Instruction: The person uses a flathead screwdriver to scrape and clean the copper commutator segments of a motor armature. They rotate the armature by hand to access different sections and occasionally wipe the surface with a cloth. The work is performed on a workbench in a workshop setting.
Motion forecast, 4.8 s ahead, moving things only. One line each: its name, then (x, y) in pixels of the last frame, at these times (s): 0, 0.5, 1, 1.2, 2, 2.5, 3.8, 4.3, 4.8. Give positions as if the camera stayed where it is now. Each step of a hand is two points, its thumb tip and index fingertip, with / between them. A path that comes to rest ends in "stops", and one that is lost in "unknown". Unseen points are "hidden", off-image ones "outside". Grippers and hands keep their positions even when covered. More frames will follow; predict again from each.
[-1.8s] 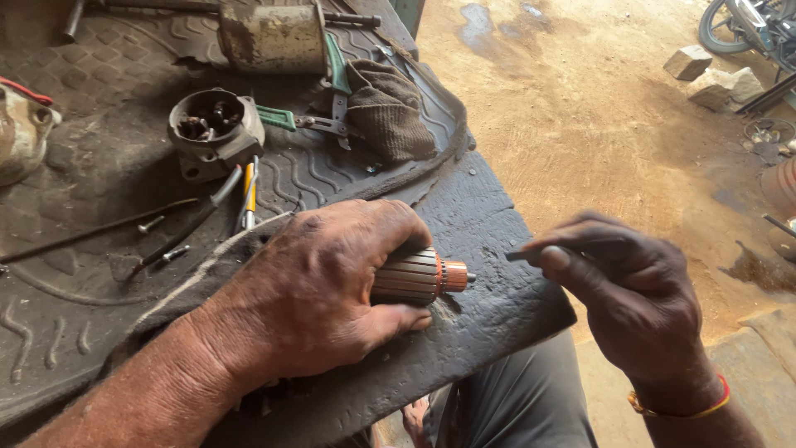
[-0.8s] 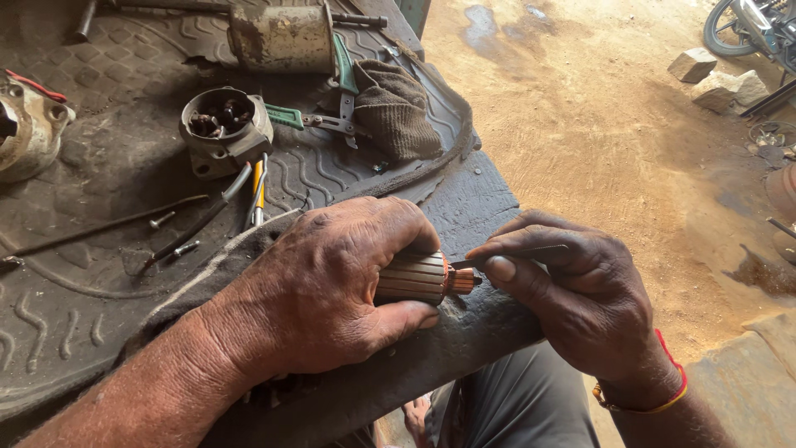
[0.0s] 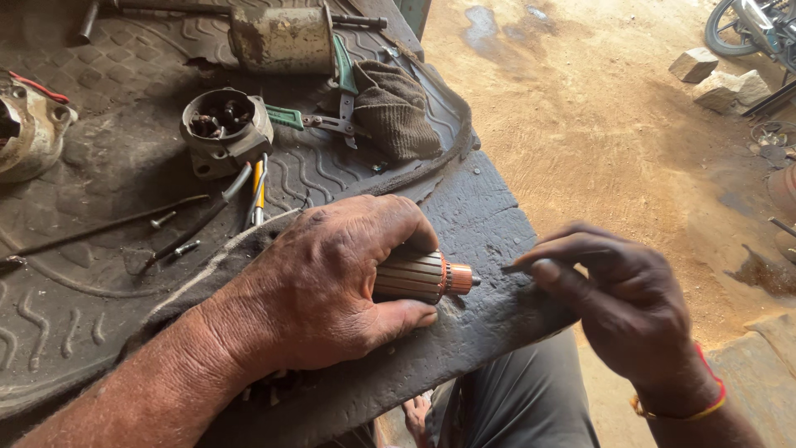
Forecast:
thin flat metal scraper blade: (552, 260) (513, 250) (503, 255) (503, 254) (499, 256) (515, 262) (503, 259) (499, 260) (546, 267)
right hand: (540, 267)/(520, 268) (506, 262)/(488, 256) (494, 265)/(474, 258) (492, 263)/(473, 259) (490, 263)/(471, 259) (507, 272)/(491, 266) (494, 269)/(476, 260) (488, 268)/(472, 262) (527, 275)/(512, 272)

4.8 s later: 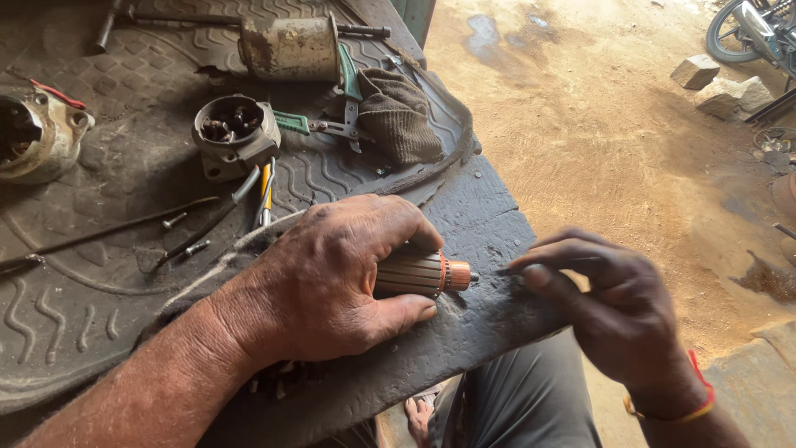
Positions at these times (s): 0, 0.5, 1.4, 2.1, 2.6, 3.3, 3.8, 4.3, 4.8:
thin flat metal scraper blade: (546, 264) (506, 258) (554, 269) (512, 262) (504, 260) (503, 261) (503, 264) (562, 255) (568, 260)
left hand: (423, 309)/(423, 259) (426, 311)/(429, 250) (427, 314)/(431, 255) (431, 331)/(437, 253) (434, 332)/(440, 250) (433, 332)/(438, 252) (432, 329)/(436, 254) (435, 325)/(439, 255) (435, 341)/(442, 251)
right hand: (527, 271)/(513, 268) (494, 262)/(480, 259) (537, 272)/(521, 266) (503, 270)/(487, 267) (494, 267)/(479, 264) (493, 267)/(477, 265) (492, 270)/(480, 267) (556, 264)/(534, 260) (565, 269)/(545, 260)

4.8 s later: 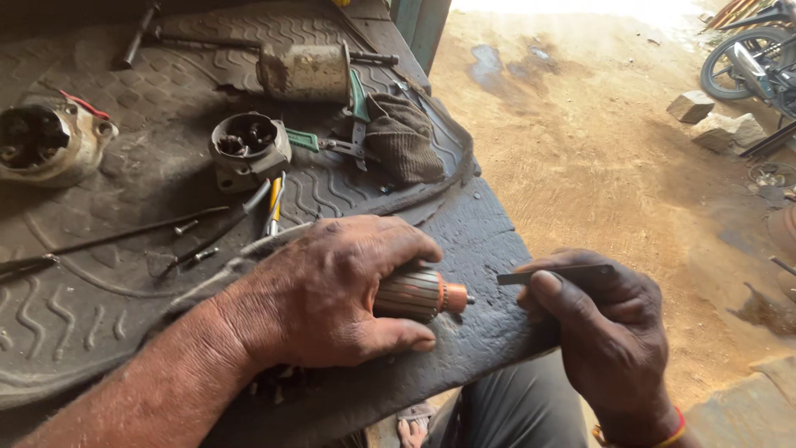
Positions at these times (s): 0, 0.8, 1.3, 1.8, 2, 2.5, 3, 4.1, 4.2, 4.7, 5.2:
thin flat metal scraper blade: (552, 274) (532, 332) (504, 299) (505, 324) (499, 323) (494, 325) (489, 325) (475, 316) (477, 317) (470, 310) (465, 312)
left hand: (424, 346)/(432, 261) (412, 349)/(440, 282) (409, 351)/(437, 278) (412, 346)/(423, 282) (419, 348)/(431, 280) (416, 353)/(435, 280) (414, 346)/(427, 283) (414, 345)/(430, 283) (416, 344)/(432, 284) (413, 343)/(429, 283) (406, 329)/(420, 274)
right hand: (550, 283)/(532, 274) (516, 338)/(510, 317) (512, 312)/(499, 286) (517, 338)/(512, 322) (520, 339)/(517, 322) (509, 340)/(510, 324) (505, 337)/(507, 323) (491, 327)/(492, 316) (490, 329)/(492, 318) (488, 323)/(488, 313) (476, 321)/(477, 308)

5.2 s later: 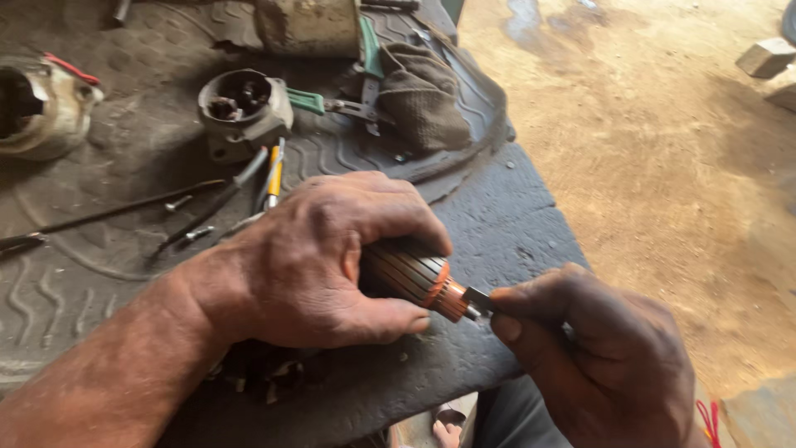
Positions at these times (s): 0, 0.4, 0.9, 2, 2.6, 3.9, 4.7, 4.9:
thin flat metal scraper blade: (488, 305) (484, 295) (488, 297) (479, 296) (484, 299) (493, 305) (483, 300) (469, 292)
right hand: (500, 315)/(501, 301) (502, 306)/(502, 296) (501, 306)/(507, 294) (493, 311)/(494, 296) (501, 317)/(498, 299) (502, 320)/(513, 303) (501, 309)/(494, 294) (482, 309)/(486, 299)

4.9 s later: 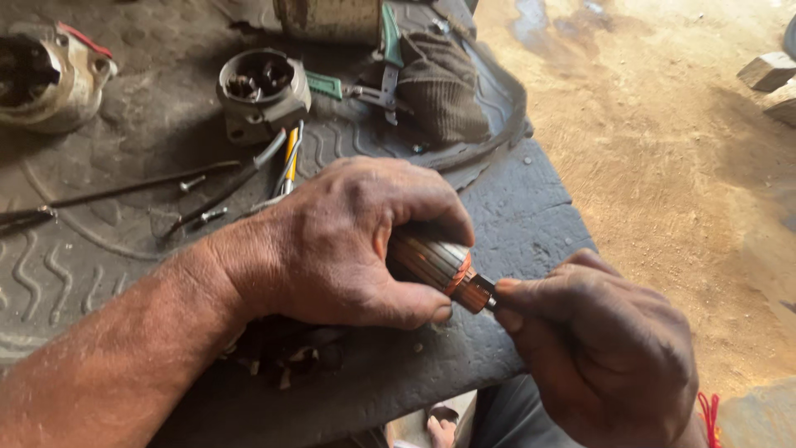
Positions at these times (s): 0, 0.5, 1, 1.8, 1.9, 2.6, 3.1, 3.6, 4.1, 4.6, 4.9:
thin flat metal scraper blade: (493, 290) (497, 294) (502, 294) (500, 294) (502, 294) (510, 304) (504, 300) (517, 303) (509, 303) (497, 295) (492, 292)
right hand: (504, 307)/(511, 297) (509, 303)/(513, 293) (510, 303)/(517, 292) (511, 305)/(516, 291) (515, 302)/(517, 292) (517, 309)/(531, 301) (507, 299)/(519, 293) (521, 298)/(532, 300) (516, 306)/(529, 297) (509, 299)/(511, 291) (505, 302)/(508, 293)

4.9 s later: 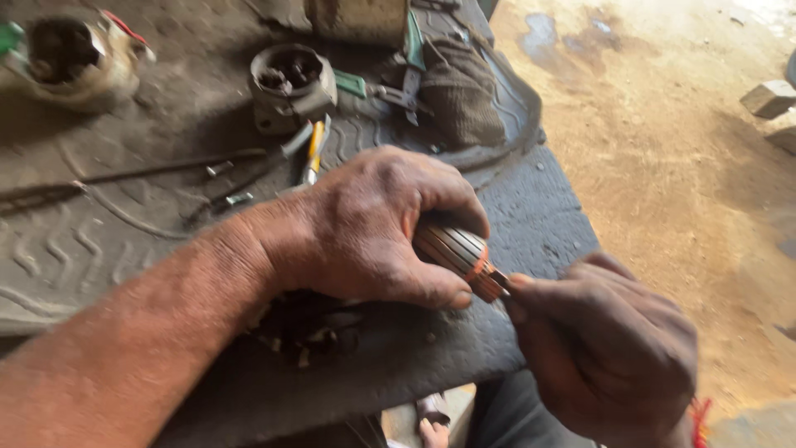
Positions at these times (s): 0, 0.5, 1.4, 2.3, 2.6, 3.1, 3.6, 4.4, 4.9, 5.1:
thin flat metal scraper blade: (507, 285) (512, 288) (526, 295) (524, 298) (519, 293) (507, 284) (507, 285) (505, 287) (495, 284) (508, 288)
left hand: (454, 301)/(470, 247) (460, 306)/(473, 245) (440, 316)/(478, 216) (445, 316)/(469, 246) (444, 311)/(464, 249) (444, 311)/(470, 250) (445, 312)/(469, 245) (446, 318)/(470, 250) stops
right hand: (518, 295)/(524, 286) (518, 290)/(526, 280) (538, 297)/(551, 291) (544, 302)/(547, 297) (541, 301)/(541, 293) (524, 297)/(526, 286) (523, 299)/(528, 292) (518, 297)/(521, 290) (517, 296)/(513, 287) (523, 300)/(522, 293)

